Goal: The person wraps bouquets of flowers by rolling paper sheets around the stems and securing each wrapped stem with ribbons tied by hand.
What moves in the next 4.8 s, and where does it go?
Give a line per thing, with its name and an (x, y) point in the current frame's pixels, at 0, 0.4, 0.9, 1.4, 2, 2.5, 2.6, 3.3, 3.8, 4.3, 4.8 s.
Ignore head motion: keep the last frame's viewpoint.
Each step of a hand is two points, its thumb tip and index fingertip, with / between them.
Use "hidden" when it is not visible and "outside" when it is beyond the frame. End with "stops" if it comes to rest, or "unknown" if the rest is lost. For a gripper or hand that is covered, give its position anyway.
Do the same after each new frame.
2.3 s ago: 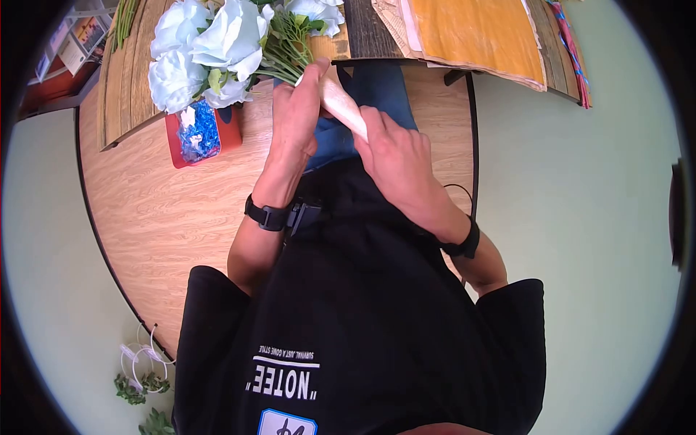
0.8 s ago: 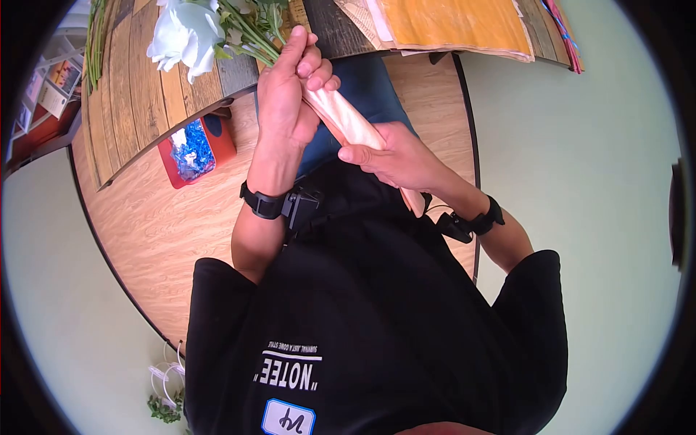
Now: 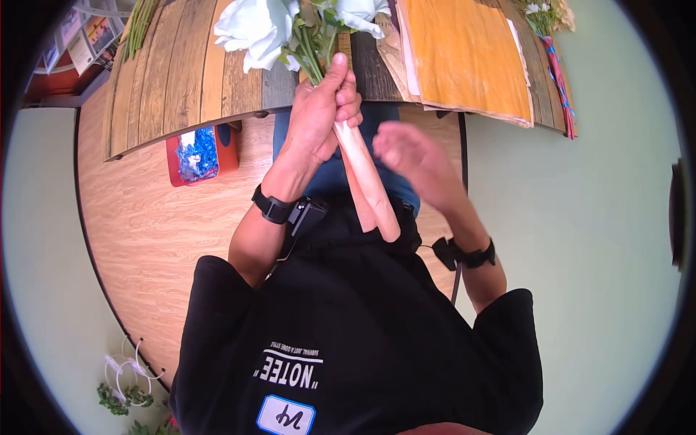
pale blue rose bouquet wrapped in pink paper: (320, 67) (334, 46) (336, 50) (323, 27) (339, 11) outside outside outside outside outside outside
left hand: (338, 54)/(349, 79) (363, 47)/(357, 90) (354, 47)/(352, 96) outside/(322, 25) outside outside outside outside outside/(378, 2) outside/(348, 8) outside/(341, 13)
right hand: (386, 148)/(381, 133) (331, 5)/(294, 37) (321, 35)/(299, 59) (344, 123)/(332, 117) (321, 97)/(343, 118) (323, 71)/(337, 74) (329, 68)/(340, 71) (338, 88)/(341, 109) (342, 82)/(347, 109) (331, 109)/(335, 116) (338, 141)/(346, 153)

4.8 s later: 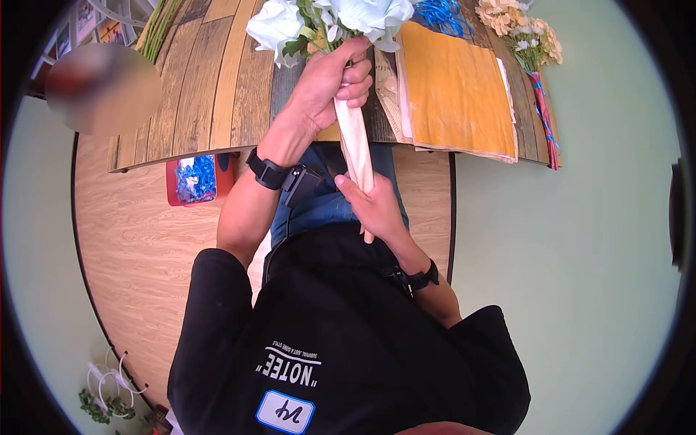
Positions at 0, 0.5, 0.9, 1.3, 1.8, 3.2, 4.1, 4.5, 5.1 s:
pale blue rose bouquet wrapped in pink paper: (335, 46) (351, 56) (348, 60) (326, 59) (322, 53) (315, 27) (304, 25) (302, 16) (295, 17)
left hand: (364, 41)/(348, 64) (363, 60)/(355, 78) (360, 60)/(350, 87) (336, 114)/(355, 109) (351, 82)/(356, 105) (325, 39)/(331, 61) (319, 64)/(328, 76) (312, 55)/(320, 70) (311, 55)/(319, 69)
right hand: (337, 178)/(344, 189) (360, 134)/(336, 152) (336, 131)/(337, 160) (319, 125)/(328, 155) (326, 125)/(331, 143) (329, 152)/(335, 176) (311, 151)/(316, 174) (380, 142)/(382, 133) outside

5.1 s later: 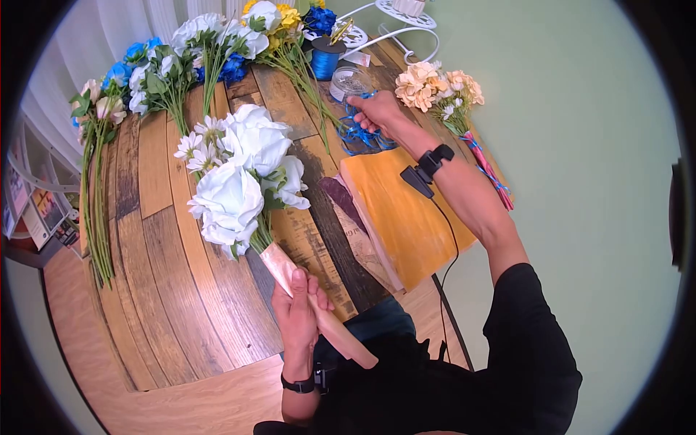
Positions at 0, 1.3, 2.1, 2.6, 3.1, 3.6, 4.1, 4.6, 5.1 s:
pale blue rose bouquet wrapped in pink paper: (254, 223) (256, 229) (254, 247) (253, 243) (254, 243) (262, 268) (269, 264) (273, 262) (297, 270)
blue ribbon strand: hidden (375, 228) (354, 171) (346, 161) (346, 171) (349, 248) (333, 269) (342, 269) (331, 315)
left hand: (296, 269)/(307, 277) (293, 268)/(302, 279) (294, 281)/(305, 290) (295, 280)/(303, 287) (295, 282)/(307, 290) (310, 305)/(315, 314) (332, 305)/(321, 297) (319, 305)/(318, 309) (333, 324)/(329, 329)
right hand: (349, 101)/(357, 115) (395, 209)/(379, 209) (386, 162)/(372, 156) (347, 163)/(348, 145) (355, 176)/(357, 175) (351, 253)/(351, 246) (337, 276)/(339, 266) (358, 271)/(361, 259) (337, 311)/(333, 301)

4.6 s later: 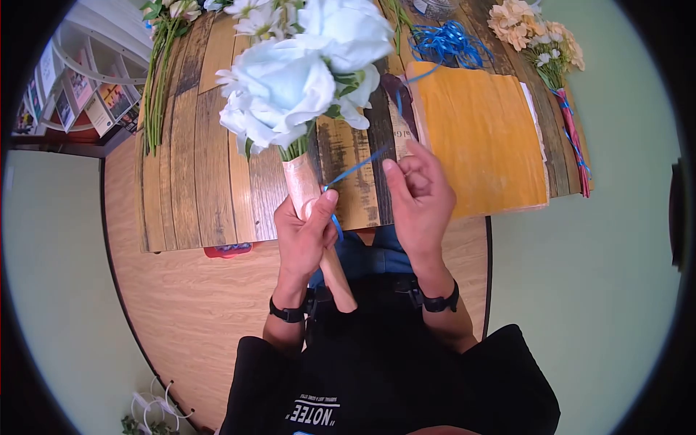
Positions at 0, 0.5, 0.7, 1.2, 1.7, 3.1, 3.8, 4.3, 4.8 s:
pale blue rose bouquet wrapped in pink paper: (296, 130) (314, 141) (299, 141) (284, 142) (344, 150) (371, 154) (402, 167) (398, 159) (390, 154)
blue ribbon strand: (370, 160) (336, 204) (338, 208) (377, 160) hidden (346, 180) (375, 197) (373, 208) (357, 219)
left hand: (331, 191)/(330, 197) (334, 214)/(331, 221) (323, 214)/(321, 213) (316, 207)/(318, 199) (352, 218)/(351, 208) (363, 222)/(357, 200) (373, 223)/(364, 193) (370, 221)/(355, 191) (371, 226)/(361, 212)
right hand: (387, 167)/(395, 156) (346, 202)/(341, 186) (347, 216)/(345, 204) (383, 167)/(385, 166) (364, 193)/(365, 182) (374, 225)/(373, 215) (379, 210)/(372, 190) (372, 215)/(376, 212) (362, 233)/(363, 228)

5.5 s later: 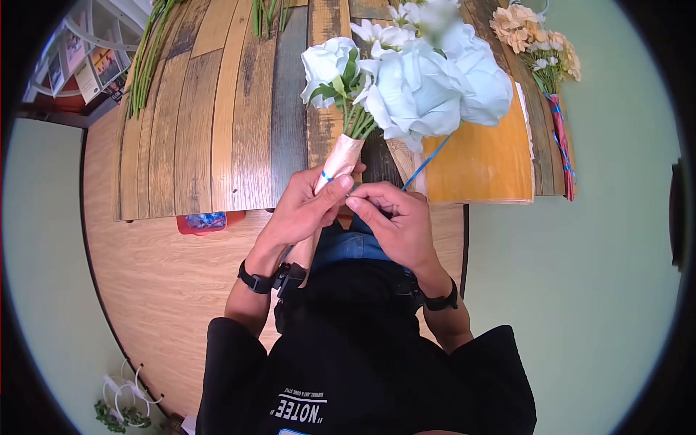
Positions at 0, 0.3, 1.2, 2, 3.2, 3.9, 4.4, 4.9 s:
pale blue rose bouquet wrapped in pink paper: (368, 114) (367, 115) (359, 114) (346, 114) (336, 102) (332, 107) (346, 111) (374, 122)
blue ribbon strand: (353, 194) (352, 188) (366, 185) (369, 177) (340, 196) (337, 186) (348, 190) (366, 194)
left hand: (349, 177)/(360, 173) (345, 170)/(361, 170) (345, 171)/(359, 171) (330, 177)/(353, 170) (327, 184)/(330, 151) (319, 185)/(342, 160) (338, 182)/(346, 157) (358, 181)/(350, 178)
right hand: (352, 202)/(354, 193) (358, 201)/(359, 194) (386, 201)/(386, 183) (404, 187)/(418, 171) (355, 185)/(358, 185) (357, 187)/(335, 191) (359, 200)/(354, 195) (385, 208)/(378, 202)

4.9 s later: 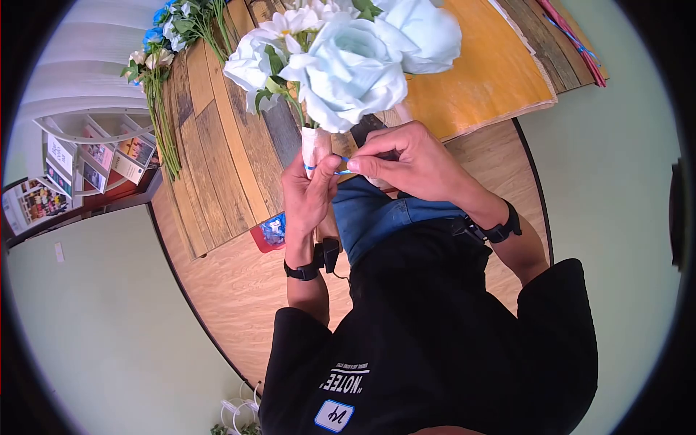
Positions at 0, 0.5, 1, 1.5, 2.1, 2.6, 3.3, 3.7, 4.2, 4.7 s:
pale blue rose bouquet wrapped in pink paper: (326, 100) (351, 100) (366, 104) (375, 106) (379, 143) (390, 140) (401, 143) (404, 141) (369, 126) (315, 105)
blue ribbon strand: (344, 163) (336, 167) (339, 173) (354, 185) (319, 184) (316, 153) (335, 127) (338, 145) (344, 174) (341, 155)
left hand: (334, 155)/(333, 155) (349, 161)/(338, 146) (356, 164)/(350, 144) (352, 164)/(347, 159) (354, 176)/(338, 171) (356, 186)/(340, 179) (366, 187)/(331, 138) (367, 189)/(347, 146) (355, 179)/(352, 157) (321, 162)/(337, 147)
right hand: (355, 169)/(355, 166) (353, 169)/(353, 171) (344, 183)/(341, 177) (361, 211)/(368, 206) (243, 225)/(271, 199) (248, 113)/(266, 103) (311, 86)/(319, 76) (315, 121)/(320, 107) (475, 281)/(479, 254) (352, 161)/(351, 139)

